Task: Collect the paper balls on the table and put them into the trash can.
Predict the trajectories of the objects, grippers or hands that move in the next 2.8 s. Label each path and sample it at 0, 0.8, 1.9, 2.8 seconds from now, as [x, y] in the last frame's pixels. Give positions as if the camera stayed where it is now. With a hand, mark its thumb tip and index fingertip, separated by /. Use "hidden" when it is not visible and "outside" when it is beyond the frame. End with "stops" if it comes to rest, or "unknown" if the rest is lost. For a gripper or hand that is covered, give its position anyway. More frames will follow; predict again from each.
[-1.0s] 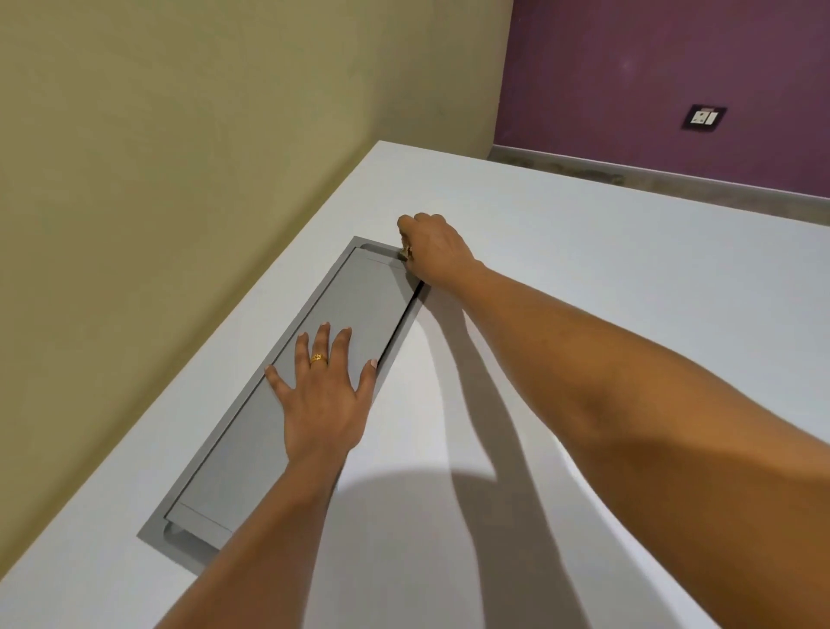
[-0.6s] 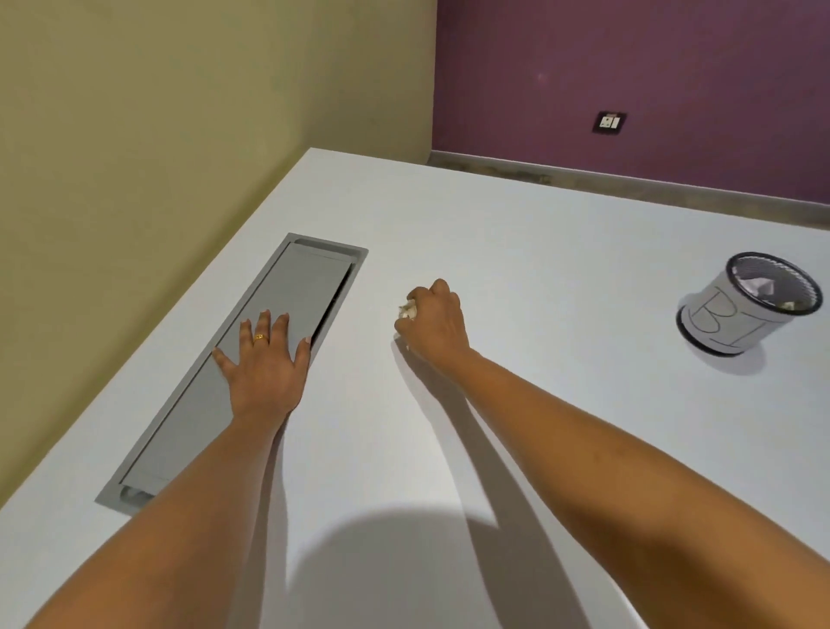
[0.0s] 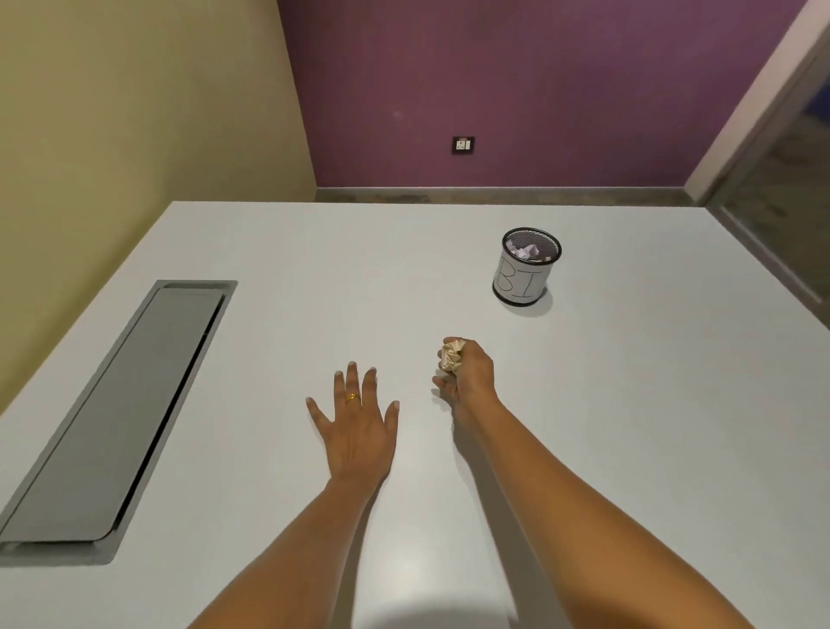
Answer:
crumpled beige paper ball: [451, 355] [558, 326] [509, 253] [510, 259]
left hand: [391, 400]/[369, 368] [449, 363]/[428, 339] [447, 339]/[425, 321] [447, 339]/[425, 321]
right hand: [458, 354]/[441, 349] [569, 292]/[564, 325] [522, 247]/[517, 238] [522, 246]/[520, 240]

